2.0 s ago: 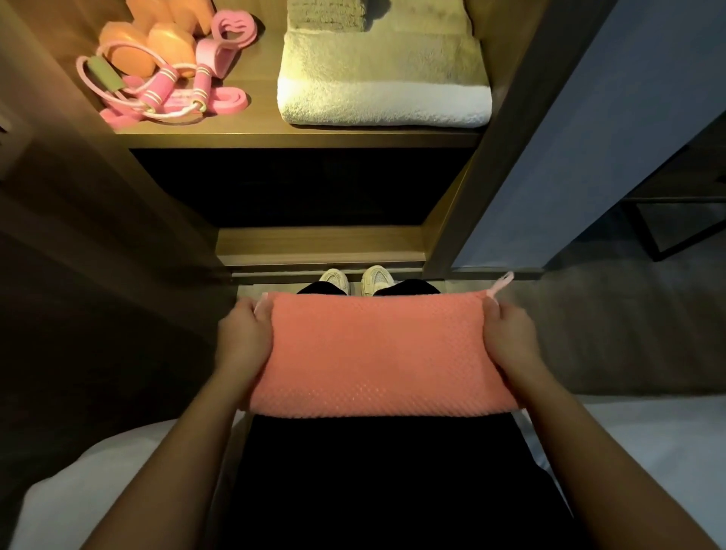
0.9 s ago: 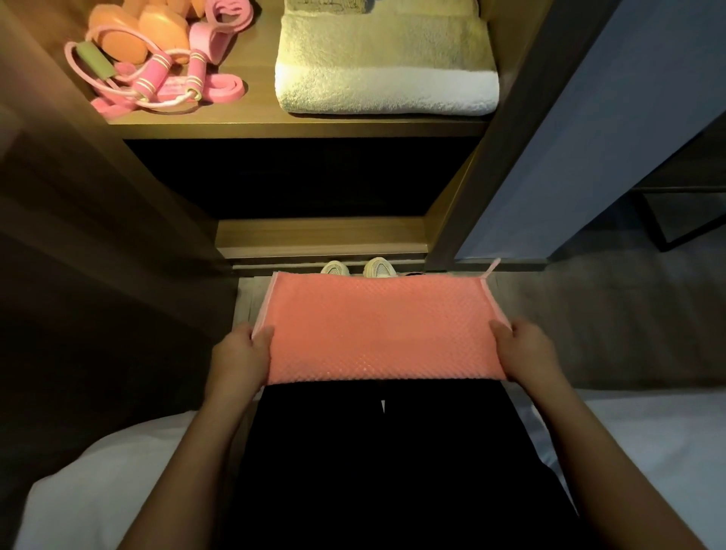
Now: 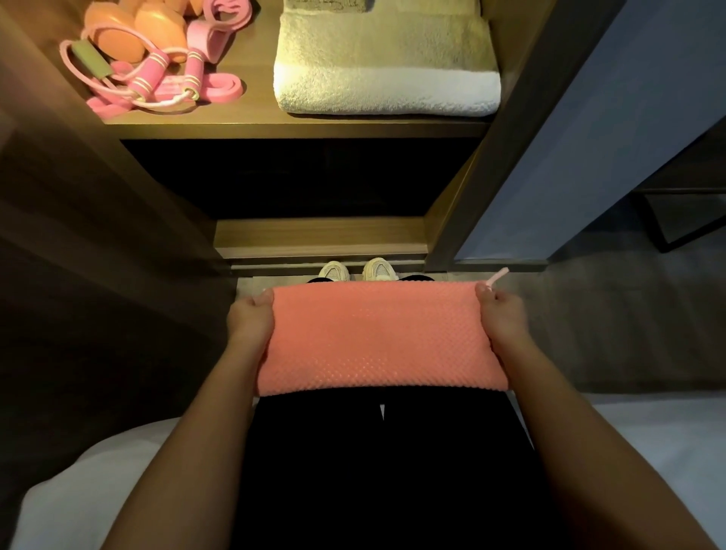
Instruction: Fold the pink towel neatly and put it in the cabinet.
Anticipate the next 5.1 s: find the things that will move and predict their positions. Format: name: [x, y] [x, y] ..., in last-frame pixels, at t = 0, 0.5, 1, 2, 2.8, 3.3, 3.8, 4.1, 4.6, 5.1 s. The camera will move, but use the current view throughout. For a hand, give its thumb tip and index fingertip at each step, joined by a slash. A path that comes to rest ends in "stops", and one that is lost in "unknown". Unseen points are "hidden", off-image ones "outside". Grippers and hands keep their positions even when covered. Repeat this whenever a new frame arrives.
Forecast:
pink towel: [379, 336] [379, 334] [376, 342] [394, 279] [383, 278] [356, 273] [338, 263] [314, 281] [335, 278] [315, 222]
left hand: [266, 287]/[266, 302] [264, 317]/[267, 337] [267, 334]/[271, 351] [374, 240]/[383, 243] [388, 255]/[374, 240] [307, 227]/[331, 229] [294, 219]/[303, 214] [242, 193]/[254, 208] [280, 192]/[293, 206] [236, 152]/[259, 170]
right hand: [483, 281]/[475, 297] [491, 306]/[487, 330] [477, 323]/[477, 345] [405, 237]/[403, 231] [428, 233]/[383, 244] [434, 259]/[420, 242] [406, 284]/[376, 261] [384, 295]/[376, 298] [399, 253]/[402, 249] [411, 288]/[379, 305]

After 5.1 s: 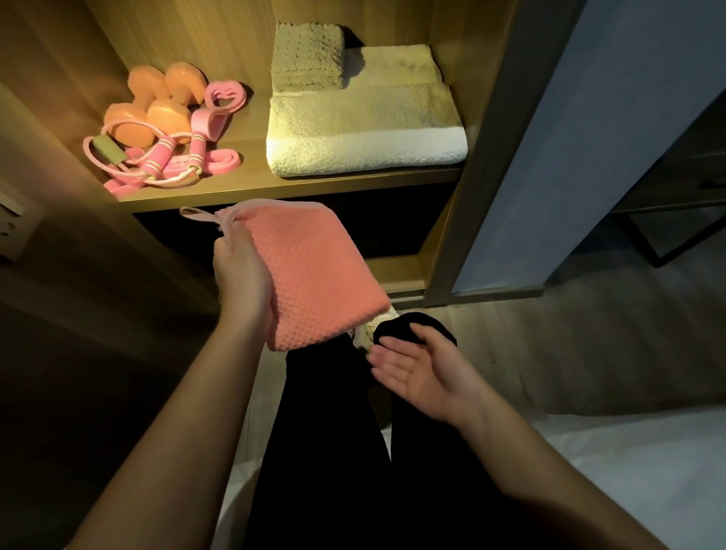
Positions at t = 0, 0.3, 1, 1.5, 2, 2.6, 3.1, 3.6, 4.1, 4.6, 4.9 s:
pink towel: [309, 272] [320, 270] [345, 263] [302, 265] [358, 308] [369, 312] [380, 275] [386, 162] [419, 98] [419, 111] [418, 105]
left hand: [234, 219]/[255, 231] [239, 224]/[264, 230] [245, 239]/[269, 245] [225, 234]/[245, 235] [296, 237]/[316, 256] [307, 251]/[317, 272] [325, 245]/[322, 260] [331, 137]/[331, 155] [373, 87]/[373, 94] [377, 97]/[369, 105] [377, 91]/[372, 94]
right hand: [402, 325]/[374, 344] [411, 289]/[370, 300] [450, 243]/[395, 233] [456, 284]/[438, 263] [396, 266]/[388, 276] [409, 240]/[398, 242] [402, 254]/[410, 251] [402, 166]/[419, 148] [450, 102]/[445, 102] [454, 116]/[453, 115] [452, 113]/[447, 135]

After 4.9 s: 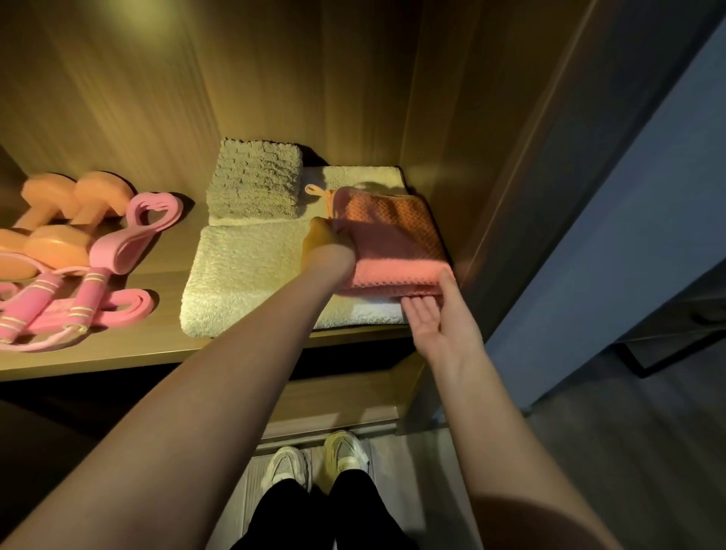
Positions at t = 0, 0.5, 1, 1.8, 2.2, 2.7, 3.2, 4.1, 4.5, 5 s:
pink towel: [388, 243] [386, 232] [387, 234] [374, 240] stops
small gray textured towel: [255, 179] [255, 179] [255, 179] [255, 179] [255, 179] [255, 176] [244, 182] [258, 237] [253, 242] [253, 242]
left hand: [338, 227]/[331, 230] [341, 218]/[330, 217] [353, 218]/[339, 180] [372, 242]/[348, 212] [247, 200]/[241, 187] [229, 179]/[223, 198] [229, 175]/[225, 190] [242, 226]/[233, 181] [311, 242]/[295, 205] [303, 232]/[286, 195]
right hand: [430, 271]/[423, 285] [423, 266]/[425, 278] [433, 275]/[424, 272] [384, 244]/[402, 219] [323, 192]/[319, 197] [278, 183]/[289, 193] [276, 180]/[271, 182] [324, 210]/[333, 220] [335, 244]/[344, 211] [336, 232]/[345, 205]

